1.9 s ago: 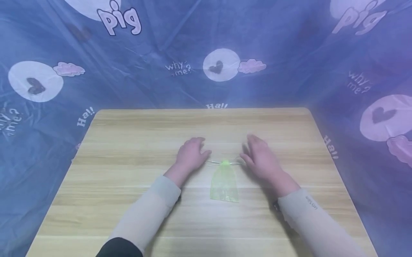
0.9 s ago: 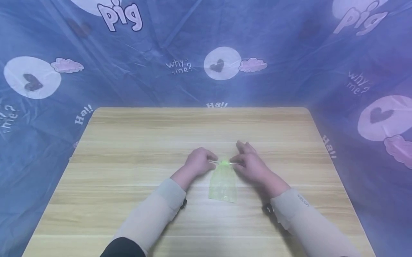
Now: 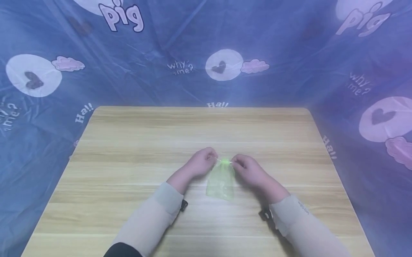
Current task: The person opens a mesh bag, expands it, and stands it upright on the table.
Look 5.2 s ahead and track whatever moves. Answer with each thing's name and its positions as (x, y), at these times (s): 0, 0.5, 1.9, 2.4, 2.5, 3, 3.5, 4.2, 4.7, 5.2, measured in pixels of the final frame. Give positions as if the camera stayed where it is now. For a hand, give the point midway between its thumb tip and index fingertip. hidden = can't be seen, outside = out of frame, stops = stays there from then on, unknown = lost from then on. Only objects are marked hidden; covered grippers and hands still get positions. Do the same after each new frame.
light green mesh drawstring bag: (221, 181) (226, 182) (229, 182) (229, 184) (229, 185) (229, 185) (230, 184) (224, 188) (221, 189) (223, 185)
left hand: (221, 160) (227, 162) (231, 171) (230, 173) (230, 173) (227, 173) (225, 172) stops
right hand: (235, 166) (237, 165) (237, 169) (239, 171) (239, 171) (241, 171) (244, 170) (240, 171) (238, 171) (240, 168)

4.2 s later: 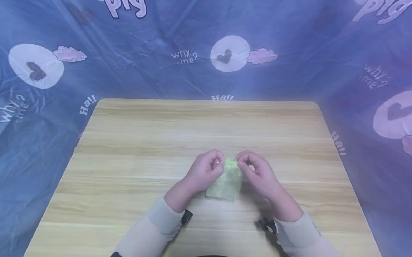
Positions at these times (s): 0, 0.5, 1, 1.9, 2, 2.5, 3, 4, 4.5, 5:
light green mesh drawstring bag: (227, 181) (224, 183) (226, 179) (220, 188) (220, 188) (221, 188) (223, 190) (228, 188) (226, 183) (231, 178)
right hand: (244, 165) (241, 165) (244, 162) (239, 172) (239, 173) (241, 171) (244, 172) (251, 169) (245, 170) (252, 163)

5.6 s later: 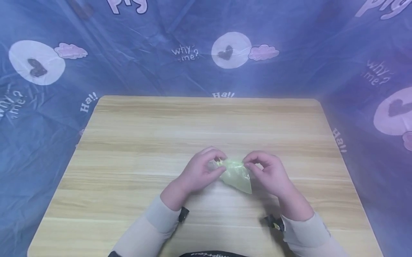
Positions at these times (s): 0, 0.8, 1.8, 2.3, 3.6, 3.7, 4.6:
light green mesh drawstring bag: (236, 175) (240, 177) (233, 197) (232, 186) (226, 171) (225, 171) (220, 165)
left hand: (230, 166) (232, 176) (230, 179) (228, 168) (232, 150) (234, 151) (231, 155)
right hand: (249, 165) (252, 164) (249, 184) (245, 171) (242, 154) (241, 154) (237, 162)

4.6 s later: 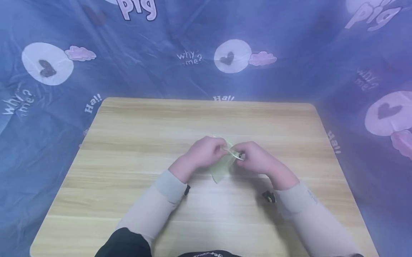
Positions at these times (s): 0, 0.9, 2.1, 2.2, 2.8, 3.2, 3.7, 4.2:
light green mesh drawstring bag: (222, 163) (224, 166) (222, 167) (221, 166) (226, 163) (229, 159) (230, 154) (230, 152)
left hand: (232, 153) (226, 156) (228, 151) (227, 149) (228, 145) (234, 151) (237, 155) (235, 151)
right hand: (238, 160) (242, 160) (238, 157) (238, 155) (241, 152) (244, 147) (243, 145) (250, 142)

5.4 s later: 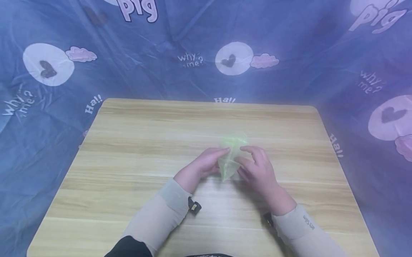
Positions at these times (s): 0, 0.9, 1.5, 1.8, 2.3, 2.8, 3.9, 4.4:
light green mesh drawstring bag: (231, 157) (237, 153) (237, 154) (237, 150) (238, 151) (237, 146) (236, 151) (235, 159)
right hand: (244, 163) (250, 159) (250, 157) (250, 155) (247, 155) (248, 154) (252, 154) (247, 153)

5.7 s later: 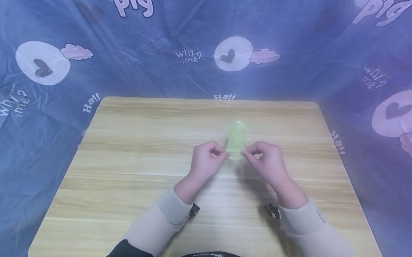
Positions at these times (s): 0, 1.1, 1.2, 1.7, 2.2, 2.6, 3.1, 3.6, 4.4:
light green mesh drawstring bag: (236, 140) (239, 136) (239, 136) (238, 137) (235, 132) (236, 132) (236, 135) (237, 135) (234, 137)
left hand: (231, 153) (230, 153) (231, 152) (229, 152) (226, 153) (228, 149) (223, 152) (226, 152) (225, 149)
right hand: (249, 154) (250, 153) (250, 152) (253, 153) (255, 146) (259, 147) (258, 152) stops

